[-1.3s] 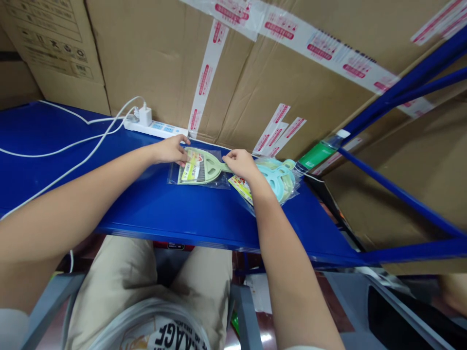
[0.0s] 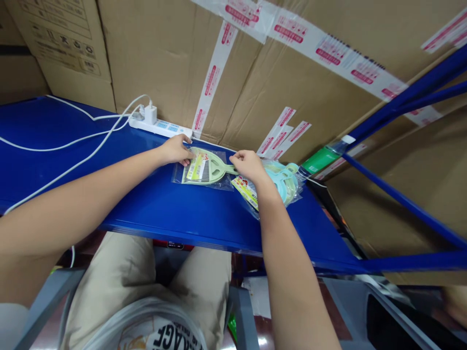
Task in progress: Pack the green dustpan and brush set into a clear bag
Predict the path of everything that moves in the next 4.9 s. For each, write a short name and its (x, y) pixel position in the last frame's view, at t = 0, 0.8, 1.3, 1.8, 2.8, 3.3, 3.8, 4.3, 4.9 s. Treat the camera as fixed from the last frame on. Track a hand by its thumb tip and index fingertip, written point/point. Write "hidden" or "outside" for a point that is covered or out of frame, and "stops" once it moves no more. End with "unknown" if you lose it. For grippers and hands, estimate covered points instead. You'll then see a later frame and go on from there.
left hand: (196, 160)/(192, 146) (199, 161)/(193, 146) (200, 164)/(195, 149) (199, 166)/(195, 149) (198, 166)/(195, 151) (194, 163)/(195, 151) (183, 162)/(185, 160) (182, 163)/(184, 162) (184, 153)/(177, 155)
right hand: (230, 159)/(230, 164) (232, 158)/(234, 164) (233, 159)/(233, 164) (233, 159)/(234, 164) (234, 159)/(235, 164) (239, 160)/(236, 162) (235, 175)/(229, 171) (234, 175)/(228, 165) (235, 170)/(229, 168)

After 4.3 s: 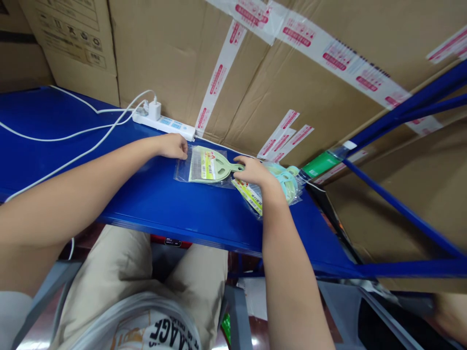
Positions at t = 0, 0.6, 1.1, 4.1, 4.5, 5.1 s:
green dustpan and brush set in clear bag: (210, 166) (212, 165) (217, 158) (39, 103) stops
blue dustpan and brush set in clear bag: (274, 188) (274, 188) (274, 188) (274, 188) (267, 188) (251, 193)
left hand: (184, 161)/(186, 160) (186, 151)/(179, 152) (201, 140)/(197, 152) unknown
right hand: (235, 175)/(229, 165) (236, 170)/(230, 167) (241, 165)/(236, 162) (253, 157)/(252, 153) (277, 168)/(282, 166) (271, 176)/(269, 175)

